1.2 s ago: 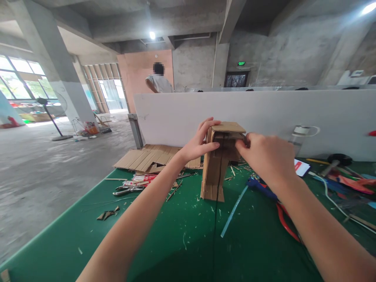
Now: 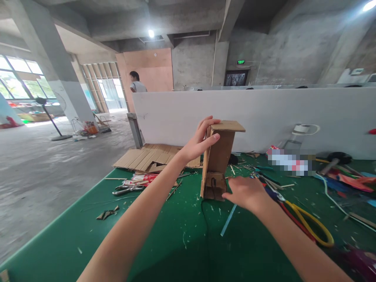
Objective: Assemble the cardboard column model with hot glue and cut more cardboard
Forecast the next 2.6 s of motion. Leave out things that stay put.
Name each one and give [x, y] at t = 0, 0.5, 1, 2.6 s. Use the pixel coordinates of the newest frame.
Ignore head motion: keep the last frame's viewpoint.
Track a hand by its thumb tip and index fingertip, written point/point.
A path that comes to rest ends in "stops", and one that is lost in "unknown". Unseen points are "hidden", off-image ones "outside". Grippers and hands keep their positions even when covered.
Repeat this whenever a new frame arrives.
small cardboard inner box: [215, 186] [216, 179] [226, 145] [223, 145]
blue hot glue gun: [269, 190] [269, 190] [269, 190] [254, 183]
left hand: [219, 136]/[221, 123] [220, 137]/[220, 123] [216, 147]/[222, 122] [213, 140]/[219, 126]
right hand: [226, 193]/[232, 189] [229, 182]/[231, 188] [236, 143]/[241, 154] [259, 188]/[261, 182]

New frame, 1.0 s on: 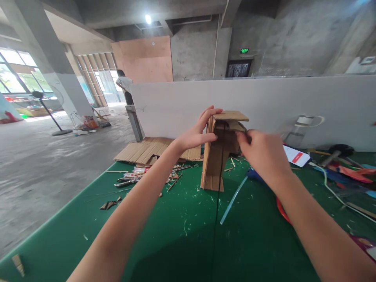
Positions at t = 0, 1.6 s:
left hand: [216, 138]/[223, 113] [213, 131]/[219, 116]
right hand: [238, 134]/[242, 146] [259, 179]/[261, 174]

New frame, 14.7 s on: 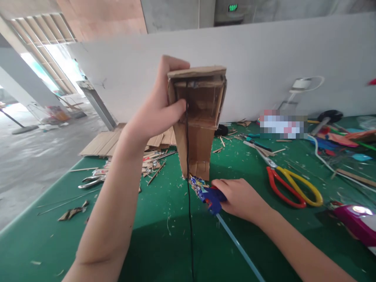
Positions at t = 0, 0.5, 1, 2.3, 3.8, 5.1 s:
tall cardboard column model: [197, 128] [195, 132] [188, 129] [187, 128] [184, 124] [206, 118]
small cardboard inner box: [201, 103] [200, 108] [190, 104] [193, 108] [187, 105] [216, 123]
blue hot glue gun: [209, 197] [229, 196] [240, 193] [246, 168] stops
left hand: [192, 101]/[190, 74] [181, 110]/[189, 65] [173, 107]/[175, 67] [174, 107]/[179, 69] [169, 106]/[173, 68] [189, 116]/[206, 64]
right hand: [218, 197]/[215, 192] [226, 189]/[224, 182] [238, 187]/[236, 178] [248, 153]/[248, 139] [214, 140]/[209, 139] [228, 126]/[239, 59]

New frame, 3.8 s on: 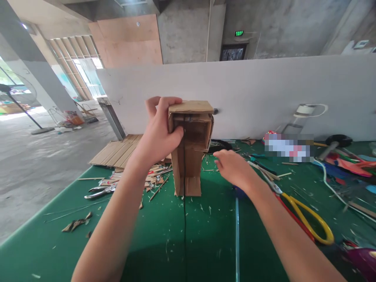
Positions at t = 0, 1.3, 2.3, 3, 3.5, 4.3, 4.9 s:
tall cardboard column model: [190, 150] [210, 153] [195, 170] [195, 170] [193, 167] [203, 140] [206, 141]
small cardboard inner box: [194, 134] [219, 159] [202, 141] [202, 144] [203, 144] [210, 152] [210, 156]
left hand: [177, 133]/[184, 105] [195, 147]/[213, 113] [189, 145]/[179, 102] unknown
right hand: [218, 161]/[213, 159] [230, 163]/[241, 108] [220, 138]/[215, 121] [216, 139]/[213, 124] [215, 145]/[213, 129] [238, 145]/[232, 121] [234, 153]/[238, 113]

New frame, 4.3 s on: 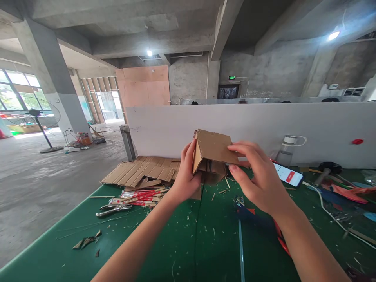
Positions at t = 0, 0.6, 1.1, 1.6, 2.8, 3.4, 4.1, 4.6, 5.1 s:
tall cardboard column model: [209, 162] [210, 162] [206, 177] [207, 210] [211, 210] [205, 201] [197, 199] [199, 199] [193, 206]
small cardboard inner box: [213, 171] [214, 173] [214, 170] [217, 184] [221, 178] [211, 170] [203, 164] [206, 166] [204, 170]
blue hot glue gun: [251, 216] [251, 216] [251, 216] [251, 216] [251, 216] [251, 216] [243, 212] [271, 162] [250, 160]
left hand: [198, 170]/[197, 139] [197, 172]/[196, 140] [198, 175]/[199, 140] [206, 185]/[215, 165] [209, 180]/[216, 166] [200, 173]/[205, 159] [193, 170]/[197, 156] [197, 169]/[199, 155] [192, 172]/[197, 163]
right hand: [231, 166]/[227, 150] [230, 171]/[230, 146] [231, 158]/[232, 145] [229, 153]/[237, 150] [229, 149]/[229, 153] [238, 153]/[234, 150] [259, 219]/[249, 210] [264, 163]/[259, 164] [245, 163]/[235, 168]

